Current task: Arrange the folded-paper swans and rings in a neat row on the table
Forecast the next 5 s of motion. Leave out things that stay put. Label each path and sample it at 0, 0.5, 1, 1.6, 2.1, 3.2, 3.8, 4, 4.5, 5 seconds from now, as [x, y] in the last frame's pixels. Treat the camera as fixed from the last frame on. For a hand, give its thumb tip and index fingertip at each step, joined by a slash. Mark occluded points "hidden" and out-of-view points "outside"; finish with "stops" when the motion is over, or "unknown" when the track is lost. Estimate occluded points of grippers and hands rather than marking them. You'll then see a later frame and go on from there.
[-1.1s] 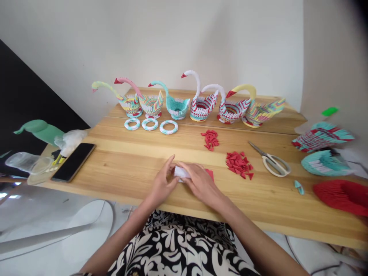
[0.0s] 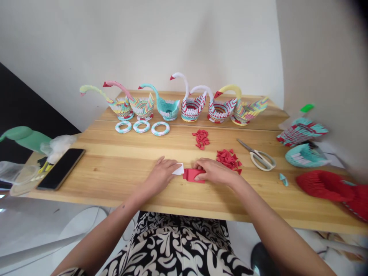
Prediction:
stack of red paper: [194, 176] [191, 174] [194, 173] [205, 175] [192, 172] [183, 173] [187, 172] [189, 171] stops
left hand: [174, 173]/[181, 167] [176, 174]/[181, 167] [169, 168]/[171, 157] [195, 167]/[193, 155] [169, 167]/[170, 157] [167, 176]/[169, 159] [165, 171]/[166, 155] [165, 172]/[168, 157] [127, 139]/[131, 132] [123, 130]/[125, 120]
right hand: [197, 176]/[195, 171] [197, 180]/[193, 170] [196, 176]/[196, 174] [202, 178]/[199, 172] [194, 170]/[188, 166] [176, 176]/[172, 168] [184, 167]/[180, 161] [189, 163]/[184, 159] [193, 160]/[190, 159] [191, 162]/[189, 161]

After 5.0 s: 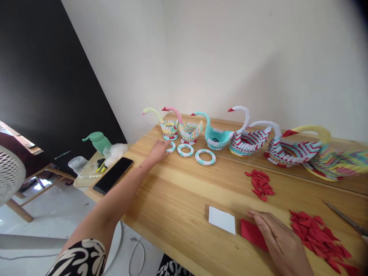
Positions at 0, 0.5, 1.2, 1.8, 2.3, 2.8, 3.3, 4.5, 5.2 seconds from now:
large pile of red folded paper pieces: [319, 238] [319, 238] [319, 238] [319, 238] [319, 238] [319, 238] [319, 238] [313, 237] [323, 260]
left hand: [169, 151]/[172, 142] [164, 150]/[170, 141] [187, 155]/[192, 152] [183, 155]/[189, 151] [208, 165]/[214, 160] [211, 165]/[219, 160] [213, 165]/[219, 157] [198, 175]/[194, 171] [196, 174]/[193, 170]
right hand: [257, 222]/[249, 216] [258, 223]/[250, 217] [258, 222]/[249, 216] [259, 224]/[248, 216] [261, 223]/[248, 217] [262, 224]/[249, 218] [261, 224]/[248, 219] [312, 253]/[319, 218] [320, 268]/[312, 260]

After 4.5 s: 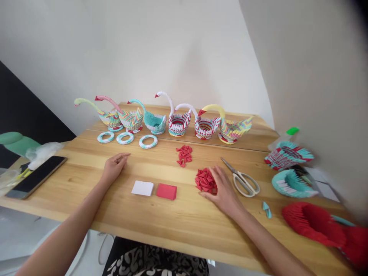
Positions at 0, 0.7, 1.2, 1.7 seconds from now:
large pile of red folded paper pieces: [206, 181] [203, 192] [207, 201] [207, 201]
right hand: [203, 191]/[209, 167] [196, 197]/[194, 194] [201, 179]/[196, 170] [181, 168]/[181, 146]

